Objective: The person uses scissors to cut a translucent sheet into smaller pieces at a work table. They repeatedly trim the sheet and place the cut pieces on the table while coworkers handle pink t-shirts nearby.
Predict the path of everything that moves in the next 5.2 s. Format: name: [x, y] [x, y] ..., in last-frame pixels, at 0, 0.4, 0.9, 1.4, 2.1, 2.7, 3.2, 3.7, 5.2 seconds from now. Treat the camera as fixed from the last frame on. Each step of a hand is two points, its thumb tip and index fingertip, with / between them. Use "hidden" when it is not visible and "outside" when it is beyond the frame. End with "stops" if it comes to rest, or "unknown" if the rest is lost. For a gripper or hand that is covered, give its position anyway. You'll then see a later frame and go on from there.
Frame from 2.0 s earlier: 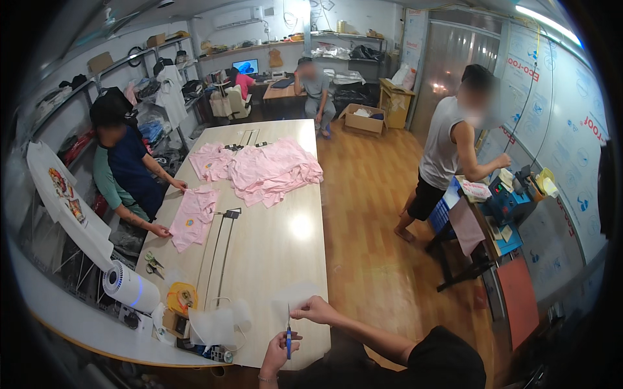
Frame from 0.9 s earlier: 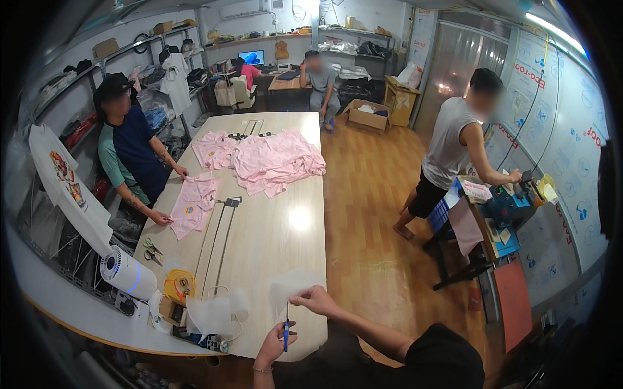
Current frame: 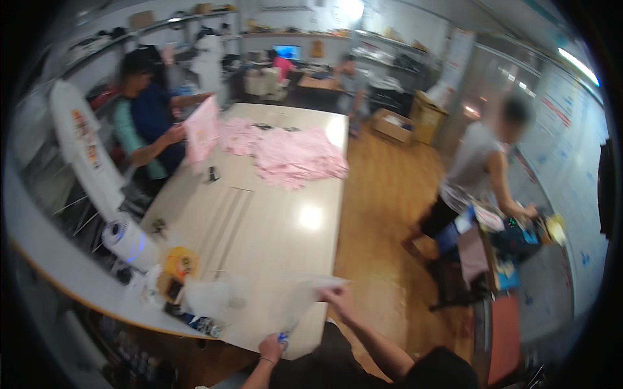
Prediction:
translucent sheet: [313, 292] [347, 267] [289, 317] [301, 299] [286, 300] [295, 297] [290, 302] [287, 310] [281, 322]
left hand: [287, 343]/[279, 340] [282, 341]/[274, 337] [280, 342]/[278, 335] [285, 316]/[287, 310] [280, 306]/[277, 295] [286, 306]/[283, 288] [278, 308]/[281, 304] [267, 311]/[272, 302] [246, 298]/[260, 296]
right hand: [322, 291]/[320, 291] [335, 287]/[332, 283] [301, 304]/[302, 297] [309, 308]/[310, 300] [295, 309]/[302, 295] [297, 305]/[301, 295] [294, 311]/[297, 302] [299, 309]/[300, 305] [296, 325]/[293, 319]

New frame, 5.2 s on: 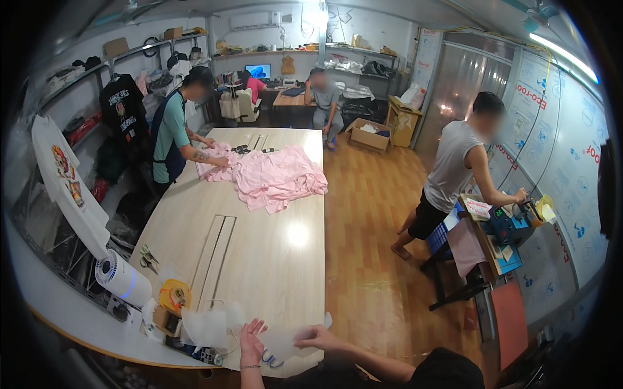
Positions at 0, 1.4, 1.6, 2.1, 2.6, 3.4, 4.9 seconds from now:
translucent sheet: [282, 340] [285, 324] [293, 313] [286, 320] [284, 322] [284, 319] [280, 311]
left hand: [244, 322]/[257, 317] [233, 323]/[250, 316] [246, 325]/[263, 322] [269, 324]/[269, 320] [261, 323]/[266, 321] [267, 323]/[267, 322] [276, 320]/[280, 320]
right hand: [297, 342]/[293, 337] [300, 322]/[297, 311] [303, 316]/[301, 306] [297, 326]/[297, 311] [296, 326]/[295, 319] [298, 325]/[294, 324] [294, 324]/[291, 326]

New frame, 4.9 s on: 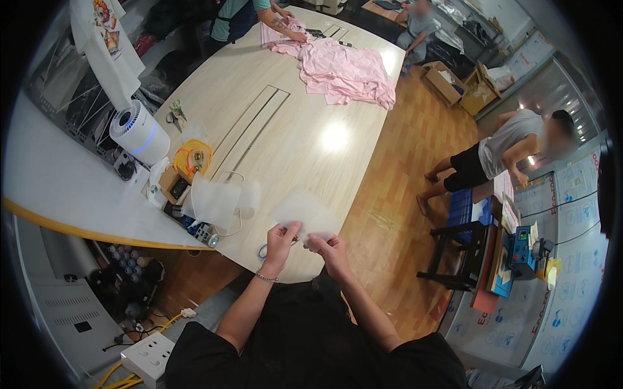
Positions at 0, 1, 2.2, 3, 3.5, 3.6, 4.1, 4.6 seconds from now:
left hand: [297, 224]/[301, 225] [294, 221]/[297, 223] [307, 233]/[306, 232] [304, 232]/[304, 232] [308, 237]/[306, 231] [308, 237]/[306, 231] [306, 237]/[304, 229] [301, 236]/[302, 232]

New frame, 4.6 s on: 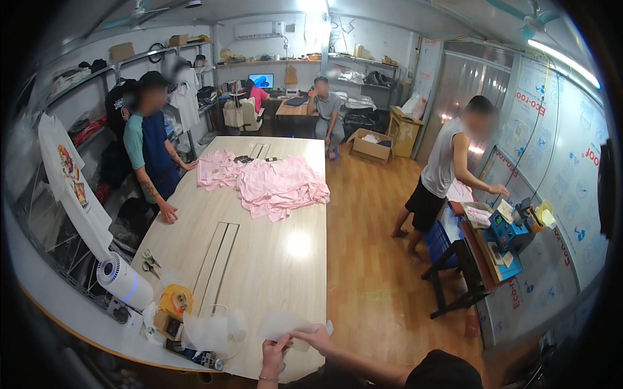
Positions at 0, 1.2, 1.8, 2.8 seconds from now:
left hand: [287, 337]/[286, 333] [280, 333]/[278, 330] [287, 335]/[288, 336] outside

